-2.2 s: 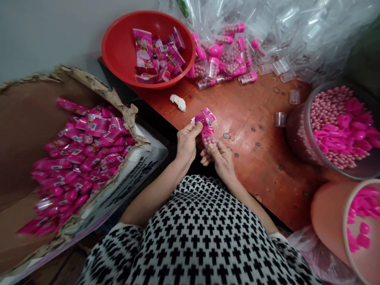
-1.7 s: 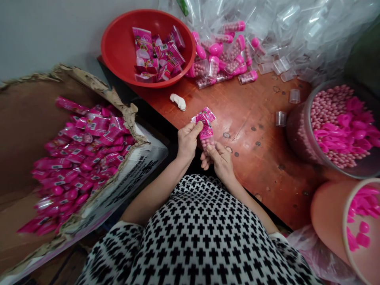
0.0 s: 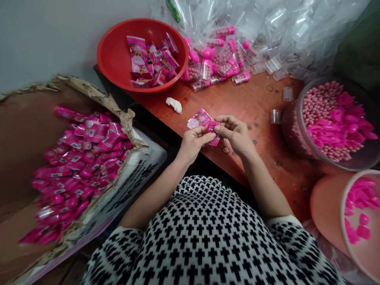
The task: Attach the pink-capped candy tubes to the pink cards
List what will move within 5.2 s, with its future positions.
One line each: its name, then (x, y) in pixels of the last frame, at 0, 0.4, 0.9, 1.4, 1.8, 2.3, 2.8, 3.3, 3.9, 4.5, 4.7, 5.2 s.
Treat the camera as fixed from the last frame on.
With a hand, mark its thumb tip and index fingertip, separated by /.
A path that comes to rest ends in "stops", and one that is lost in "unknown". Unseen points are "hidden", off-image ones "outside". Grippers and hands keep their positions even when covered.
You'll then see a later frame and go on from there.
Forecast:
pink-capped candy tube: hidden hidden hidden (230, 130) (231, 130) (211, 140) (210, 138) (209, 138) (209, 137) (214, 137) (215, 137) (233, 125)
pink printed card sleeve: (213, 132) (211, 126) (203, 129) (189, 126) (196, 127) (199, 124) (203, 121) (203, 121) (202, 121) (204, 121) (204, 121) (227, 107)
left hand: (216, 135)/(214, 133) (207, 146)/(207, 147) (202, 122)/(201, 128) (190, 122)/(187, 128) (192, 120)/(190, 126) (194, 119)/(193, 123) (209, 125)/(206, 131) (212, 127)/(210, 134) (212, 126)/(207, 135) (214, 127)/(210, 135) (214, 128)/(209, 137) (237, 111)/(231, 120)
right hand: (216, 126)/(218, 121) (216, 118)/(223, 116) (206, 126)/(213, 119) (230, 137)/(233, 136) (231, 134)/(234, 132) (214, 143)/(211, 143) (212, 142)/(209, 141) (211, 143)/(208, 142) (212, 143)/(207, 141) (217, 142)/(212, 139) (219, 141)/(213, 138) (234, 128)/(229, 126)

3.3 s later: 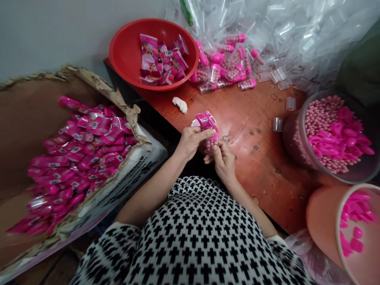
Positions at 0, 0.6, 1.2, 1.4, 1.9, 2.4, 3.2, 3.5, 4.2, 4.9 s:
pink-capped candy tube: (212, 140) (212, 140) (217, 140) (217, 140) (235, 130) (245, 122) (240, 117) (235, 125) (232, 128) (231, 130)
pink printed card sleeve: (207, 123) (206, 123) (207, 124) (208, 124) (231, 111) (240, 103) (259, 110) (266, 112) stops
left hand: (217, 130)/(214, 137) (217, 129)/(211, 137) (219, 130)/(214, 138) (219, 131)/(213, 139) (243, 116)/(235, 125) (256, 117)/(248, 116) (245, 120)/(243, 112) (238, 125)/(238, 127) (233, 121)/(232, 130) (231, 123)/(232, 122)
right hand: (214, 145)/(210, 144) (215, 145)/(210, 143) (220, 145)/(215, 142) (222, 144)/(216, 140) (238, 132)/(233, 130) (259, 118)/(254, 116) (263, 105)/(265, 93) (243, 117)/(235, 116) (226, 133)/(233, 123) (224, 137)/(231, 113)

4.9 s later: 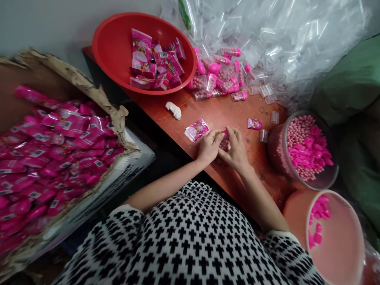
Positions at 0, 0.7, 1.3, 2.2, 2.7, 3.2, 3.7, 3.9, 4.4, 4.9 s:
pink-capped candy tube: (224, 140) (224, 135) (224, 135) (224, 135) (224, 135) (225, 138) (213, 148) stops
pink printed card sleeve: hidden hidden hidden hidden (206, 134) (201, 129) (206, 131) (206, 131) (210, 131) (217, 132)
left hand: (225, 134)/(225, 133) (198, 134)/(203, 129) (202, 134)/(202, 127) (232, 139)/(226, 142) (205, 130)/(204, 133) (200, 128)/(198, 129) (206, 129)/(204, 132) (212, 132)/(208, 135) (218, 139)/(214, 143) (221, 143)/(216, 146)
right hand: (217, 146)/(226, 125) (203, 140)/(199, 132) (243, 133)/(239, 129) (234, 131)/(229, 120) (223, 135)/(230, 136) (221, 136)/(223, 137) (211, 148)/(212, 145) (212, 148)/(212, 147) (213, 150)/(210, 149) (214, 147)/(214, 149)

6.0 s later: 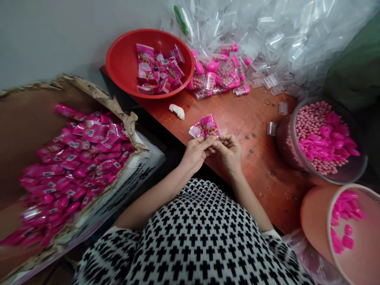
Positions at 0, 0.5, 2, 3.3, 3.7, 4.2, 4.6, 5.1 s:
pink-capped candy tube: (241, 91) (241, 91) (240, 90) (211, 140) (212, 139) (213, 138) (212, 137) (165, 121)
pink printed card sleeve: hidden hidden (201, 137) (202, 128) (202, 124) (209, 122) (210, 123) (161, 118)
left hand: (218, 138)/(217, 139) (190, 130)/(186, 118) (206, 132)/(200, 136) (203, 123)/(202, 126) (211, 126)/(210, 130) (217, 128)/(213, 133) (216, 129)/(214, 134) (169, 127)/(177, 127)
right hand: (212, 142)/(219, 140) (222, 133)/(224, 134) (243, 85)/(247, 92) (209, 144)/(219, 135) (210, 143)/(222, 134) (210, 142)/(223, 133) (212, 141)/(221, 133) (208, 136)/(214, 133)

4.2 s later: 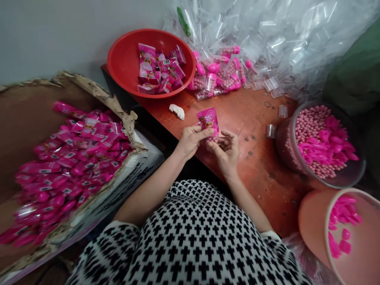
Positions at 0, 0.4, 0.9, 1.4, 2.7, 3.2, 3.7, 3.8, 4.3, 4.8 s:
pink-capped candy tube: (213, 139) (212, 139) (165, 122) hidden hidden hidden hidden hidden hidden hidden
pink printed card sleeve: (208, 123) (209, 125) (160, 118) hidden hidden hidden hidden hidden hidden hidden
pink-capped candy tube: (251, 67) (251, 67) (251, 67) (251, 67) (251, 66) (242, 91) (227, 135) (221, 141) (216, 140) (214, 140)
pink printed card sleeve: hidden hidden hidden hidden (200, 131) (195, 127) (201, 127) (201, 126) (202, 126) (206, 123)
left hand: (216, 130)/(213, 134) (215, 131)/(213, 136) (168, 127)/(177, 128) (203, 130)/(205, 125) (205, 129)/(200, 134) (195, 125)/(195, 124) (197, 120)/(197, 123) (198, 120)/(198, 123) (201, 121)/(202, 123) (212, 123)/(209, 127)
right hand: (210, 143)/(222, 134) (211, 143)/(220, 134) (207, 137)/(214, 135) (215, 135)/(219, 138) (251, 70)/(252, 66) unknown

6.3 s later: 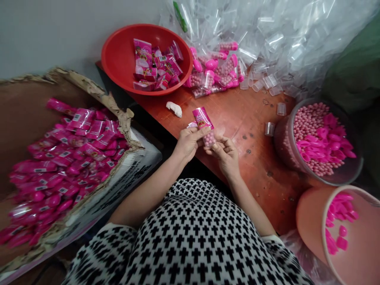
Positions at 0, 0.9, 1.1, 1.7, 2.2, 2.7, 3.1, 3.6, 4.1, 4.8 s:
pink-capped candy tube: hidden hidden hidden hidden (237, 65) (238, 118) (237, 121) (205, 140) stops
pink printed card sleeve: hidden hidden hidden (205, 134) (199, 130) (198, 129) (196, 129) (194, 126) (194, 124) (199, 124)
left hand: (214, 128)/(210, 134) (202, 128)/(201, 121) (199, 126)/(201, 122) (209, 131)/(208, 137) (207, 129)/(202, 135) (201, 128)/(199, 130) (198, 123)/(195, 126) (193, 120)/(193, 124) (196, 119)/(196, 127) (208, 129)/(205, 137)
right hand: (213, 143)/(215, 137) (216, 131)/(219, 136) (215, 129)/(217, 134) (206, 127)/(208, 117) (238, 67)/(241, 58) (240, 115)/(243, 113) (235, 120)/(240, 123) (203, 142)/(209, 144) stops

